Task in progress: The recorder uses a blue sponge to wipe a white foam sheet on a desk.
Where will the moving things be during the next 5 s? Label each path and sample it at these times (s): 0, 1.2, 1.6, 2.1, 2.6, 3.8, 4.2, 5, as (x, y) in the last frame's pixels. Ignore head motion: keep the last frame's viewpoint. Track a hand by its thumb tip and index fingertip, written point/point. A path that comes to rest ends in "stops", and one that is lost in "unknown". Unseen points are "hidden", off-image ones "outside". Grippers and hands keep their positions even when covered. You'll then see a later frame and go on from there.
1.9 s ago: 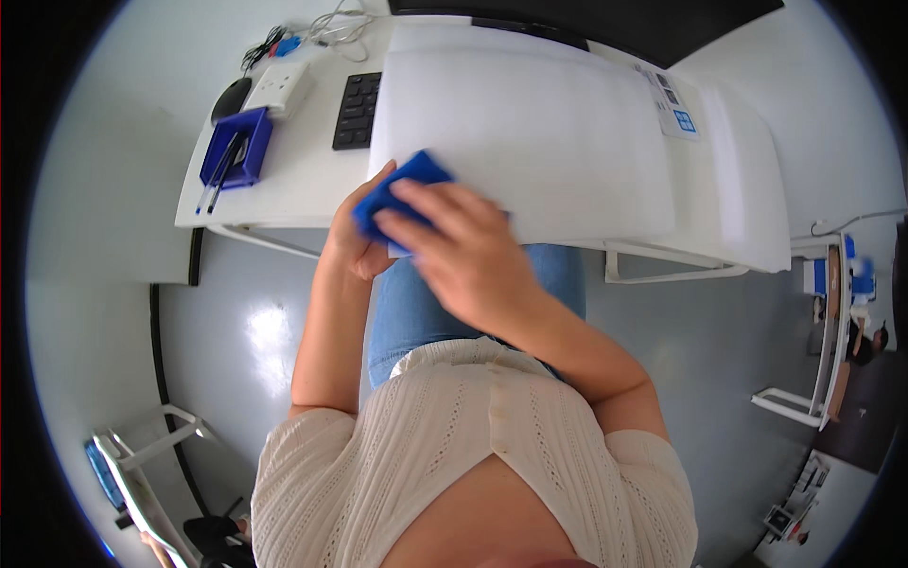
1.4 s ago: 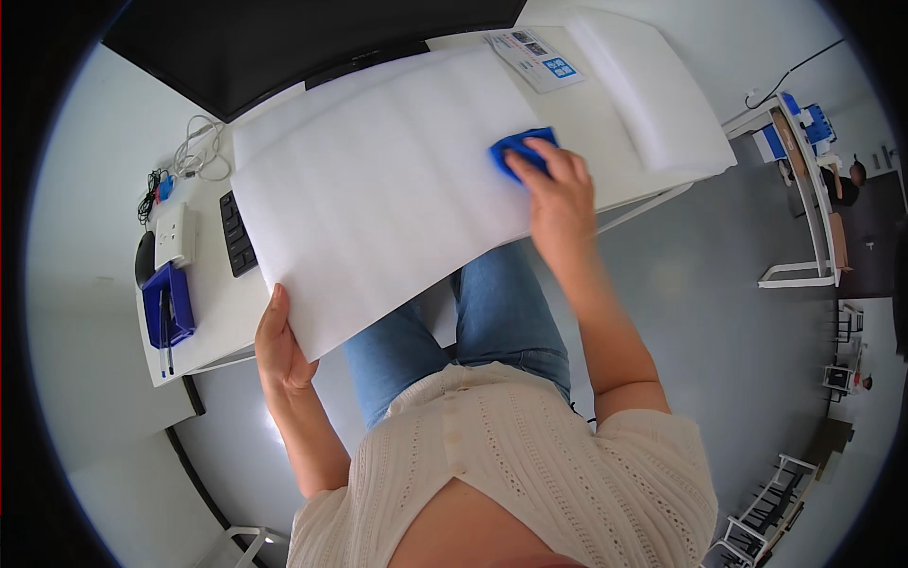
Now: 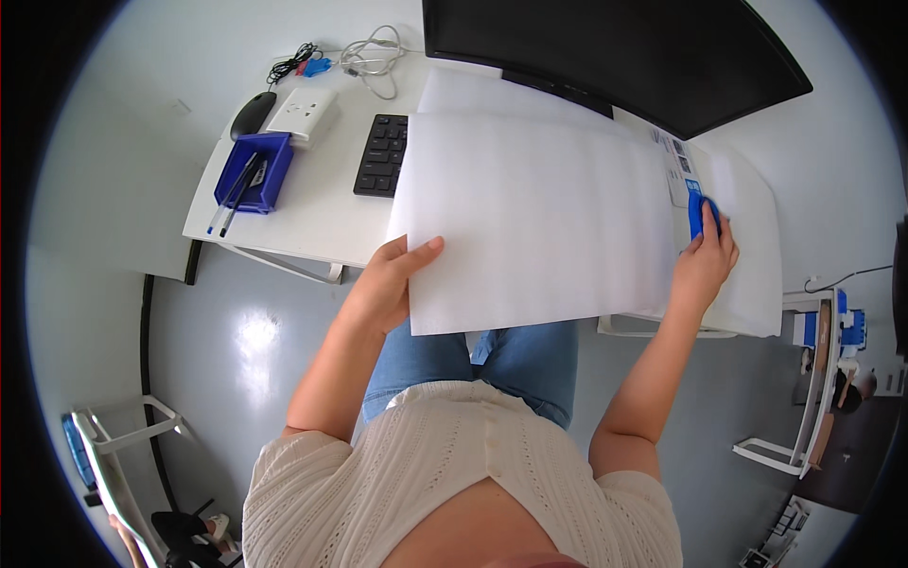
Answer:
blue cleaning cloth: (702, 216) (542, 108) (501, 121) (692, 198) (659, 210) (681, 295) (481, 294) (435, 170)
white foam sheet: (539, 224) (516, 225) (526, 237) (551, 220) (541, 221) (540, 220) (543, 220) (532, 238)
left hand: (440, 246)/(445, 238) (444, 247)/(450, 238) (439, 245)/(443, 232) (431, 242)/(432, 231) (430, 239)/(431, 226) (425, 235)/(425, 222) (402, 204)/(442, 208) (449, 305)/(461, 248)
right hand: (693, 240)/(692, 204) (555, 140)/(532, 108) (492, 140)/(472, 123) (685, 183)/(676, 165) (669, 229)/(654, 201) (679, 323)/(675, 296) (504, 330)/(475, 314) (452, 197)/(416, 192)

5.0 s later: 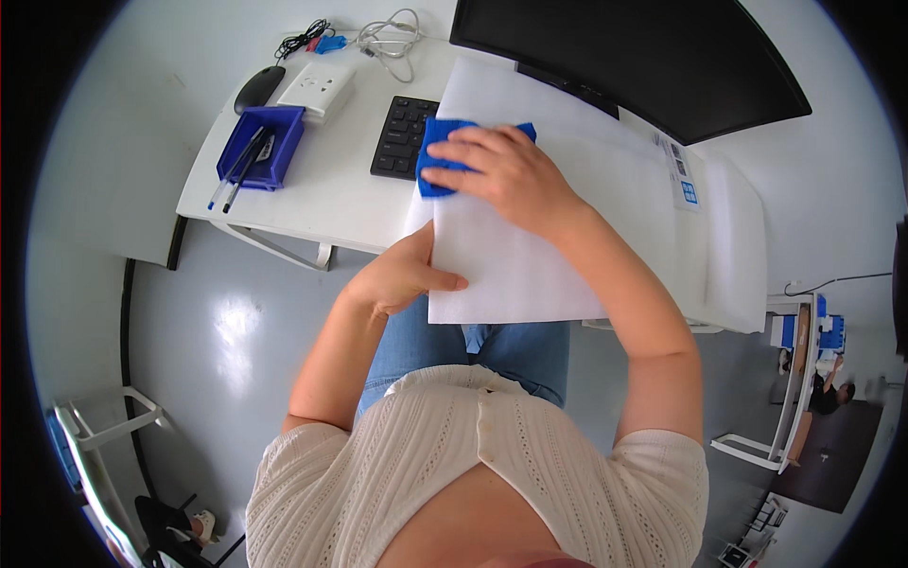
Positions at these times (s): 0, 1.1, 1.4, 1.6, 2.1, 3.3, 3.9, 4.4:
blue cleaning cloth: (460, 153) (746, 292) (744, 309) (730, 311) (609, 240) (544, 210) (668, 188) (459, 235)
white foam sheet: (546, 227) (609, 156) (637, 152) (574, 192) (547, 210) (554, 210) (550, 211) (564, 207)
left hand: (466, 289)/(475, 233) (438, 229)/(443, 147) (475, 109)/(522, 93) (428, 129)/(486, 137) (395, 254)/(404, 264) (455, 296)/(462, 291) (459, 307)/(467, 298) (461, 279)/(477, 296)
right hand: (474, 181)/(439, 174) (744, 301)/(758, 278) (745, 319)/(759, 298) (729, 322)/(742, 300) (615, 278)/(609, 243) (545, 263)/(539, 226) (673, 206)/(665, 179) (455, 286)/(428, 267)

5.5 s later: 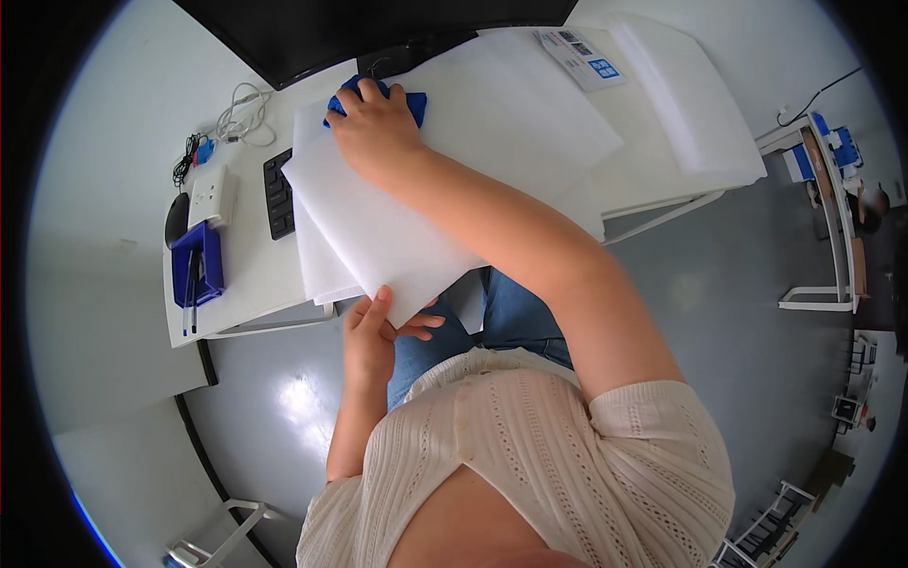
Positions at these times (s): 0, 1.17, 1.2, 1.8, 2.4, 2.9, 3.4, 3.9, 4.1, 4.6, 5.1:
blue cleaning cloth: (375, 104) (515, 76) (537, 78) (468, 146) (609, 175) (592, 161) (607, 134) (627, 149) (615, 142) (503, 149) (684, 95)
white foam sheet: (454, 163) (424, 201) (427, 201) (420, 198) (431, 179) (429, 179) (403, 107) (421, 117) (436, 151) stops
stack of white foam sheets: (319, 267) (319, 267) (319, 267) (319, 267) (431, 191) (429, 189) (402, 119) (421, 127) (436, 161) stops
left hand: (377, 285)/(406, 287) (305, 241)/(282, 212) (305, 239)/(282, 210) (304, 240)/(280, 211) (287, 178)/(280, 152) (298, 176)/(284, 168) (280, 207)/(237, 181) (297, 206)/(262, 187) (329, 201)/(277, 187) (336, 207)/(313, 166) (412, 233)/(415, 220)
right hand: (347, 136)/(346, 120) (527, 99)/(502, 77) (544, 99)/(520, 75) (490, 186)/(455, 167) (615, 164)/(608, 145) (574, 160)/(585, 134) (586, 131)/(606, 95) (598, 136)/(612, 109) (595, 134)/(607, 116) (483, 183)/(478, 142) (677, 95)/(690, 81)

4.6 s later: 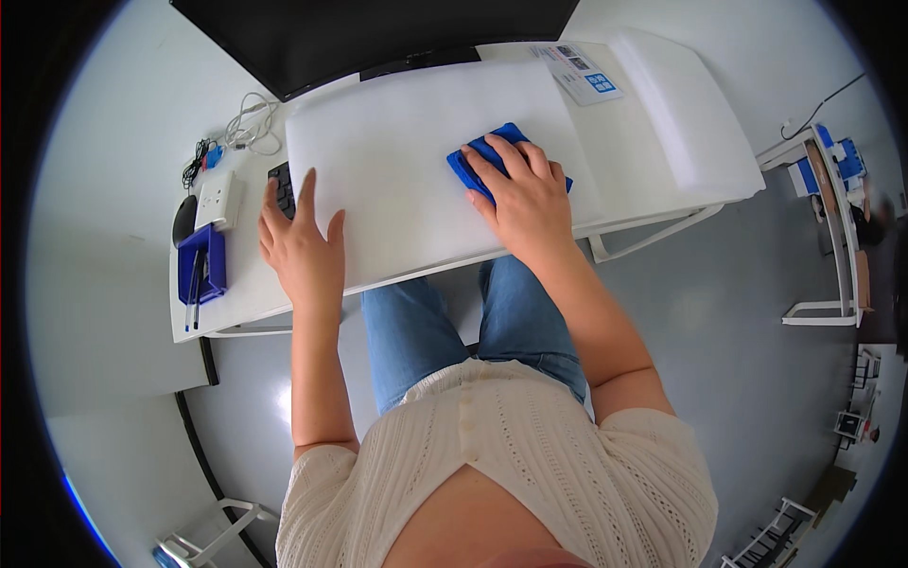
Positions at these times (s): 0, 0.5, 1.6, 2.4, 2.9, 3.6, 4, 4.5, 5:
blue cleaning cloth: (497, 160) (679, 105) (753, 129) (513, 164) (334, 248) (627, 138) (315, 245) (576, 100) (327, 230)
white foam sheet: (688, 114) (688, 114) (734, 34) (377, 193) (432, 164) (418, 179) (421, 171) (411, 171) (424, 175)
left hand: (335, 214)/(314, 174) (406, 240)/(409, 228) (391, 239)/(393, 214) (296, 244)/(335, 227) (289, 255)/(318, 239) (324, 263)/(337, 236) (340, 282)/(332, 238) (337, 278)/(340, 238) (347, 265)/(346, 243)
right hand: (477, 194)/(472, 153) (671, 106)/(684, 92) (737, 157)/(742, 111) (522, 163)/(503, 143) (343, 293)/(319, 271) (625, 149)/(627, 125) (337, 278)/(303, 271) (597, 111)/(579, 87) (347, 268)/(311, 260)

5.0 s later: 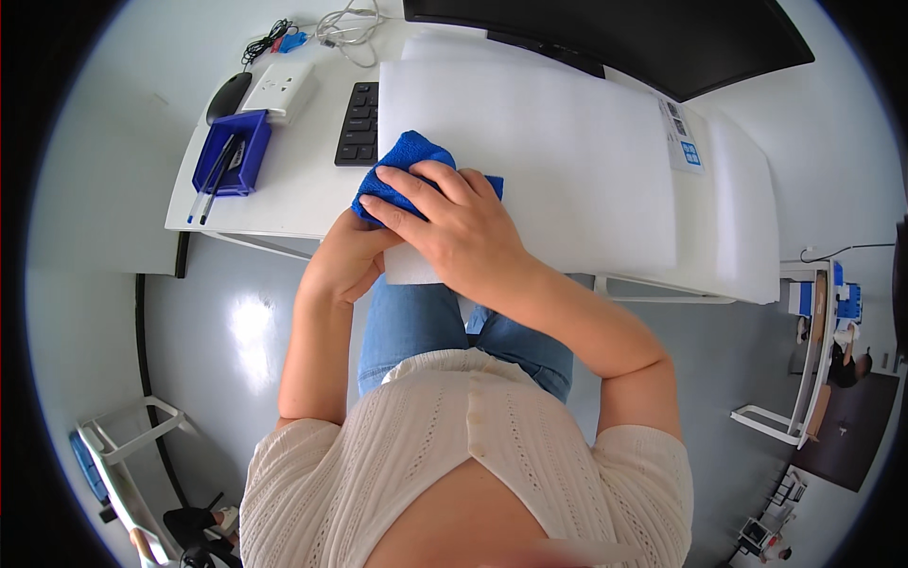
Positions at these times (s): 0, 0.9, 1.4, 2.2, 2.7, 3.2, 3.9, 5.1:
blue cleaning cloth: (414, 176) (399, 116) (483, 71) (636, 114) (660, 265) (449, 262) (702, 293) (403, 83)
white foam sheet: (532, 168) (528, 183) (533, 177) (546, 180) (539, 182) (554, 176) (545, 183) (530, 172)
left hand: (411, 219)/(410, 194) (402, 199)/(410, 184) (397, 196)/(402, 180) (391, 196)/(392, 178) (385, 197)/(389, 179) (390, 189)/(396, 178) (388, 195)/(393, 179) (418, 250)/(421, 186)
right hand: (418, 226)/(382, 200) (435, 143)/(391, 119) (461, 93)/(448, 66) (650, 117)/(635, 93) (667, 285)/(658, 258) (456, 315)/(437, 295) (693, 306)/(697, 277) (413, 106)/(380, 94)

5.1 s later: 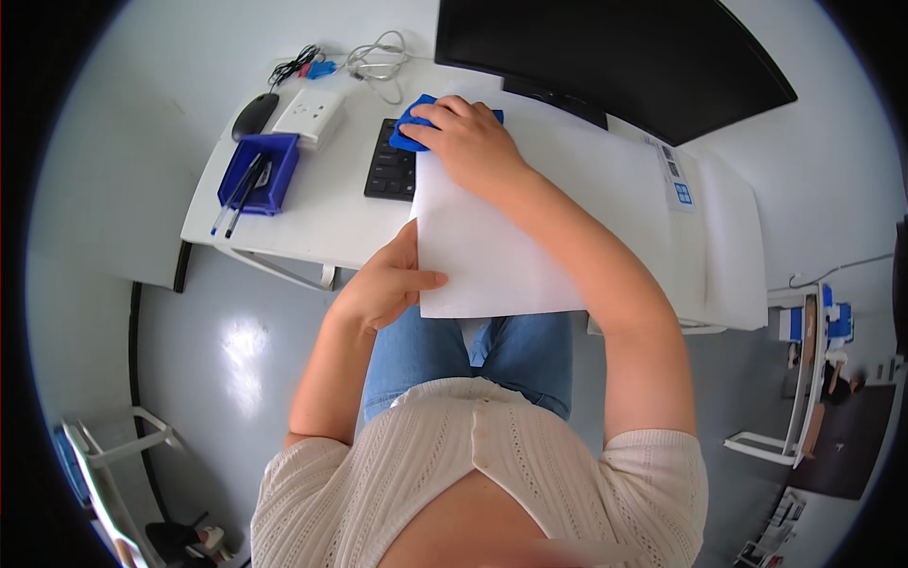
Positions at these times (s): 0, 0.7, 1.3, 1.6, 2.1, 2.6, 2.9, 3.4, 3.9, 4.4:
blue cleaning cloth: (430, 124) (684, 201) (734, 327) (725, 340) (539, 264) (531, 249) (682, 266) (470, 277) (685, 255) (455, 250)
white foam sheet: (546, 213) (564, 225) (734, 211) (574, 211) (550, 213) (590, 216) (591, 217) (597, 242) (586, 249) (570, 241)
left hand: (442, 282)/(442, 223) (427, 276)/(430, 218) (517, 128)/(598, 118) (427, 133)/(483, 143) (405, 277)/(419, 298) (417, 286)/(428, 300) (421, 289)/(432, 306) (429, 315)/(436, 326) (445, 314)/(451, 325) (469, 324)/(475, 319)
right hand: (438, 146)/(408, 132) (692, 213)/(690, 194) (734, 335)/(748, 319) (729, 347)/(742, 330) (549, 304)/(536, 279) (519, 287)/(509, 261) (685, 278)/(685, 254) (457, 320)/(441, 295) (684, 265)/(687, 235) (473, 277)/(437, 270)

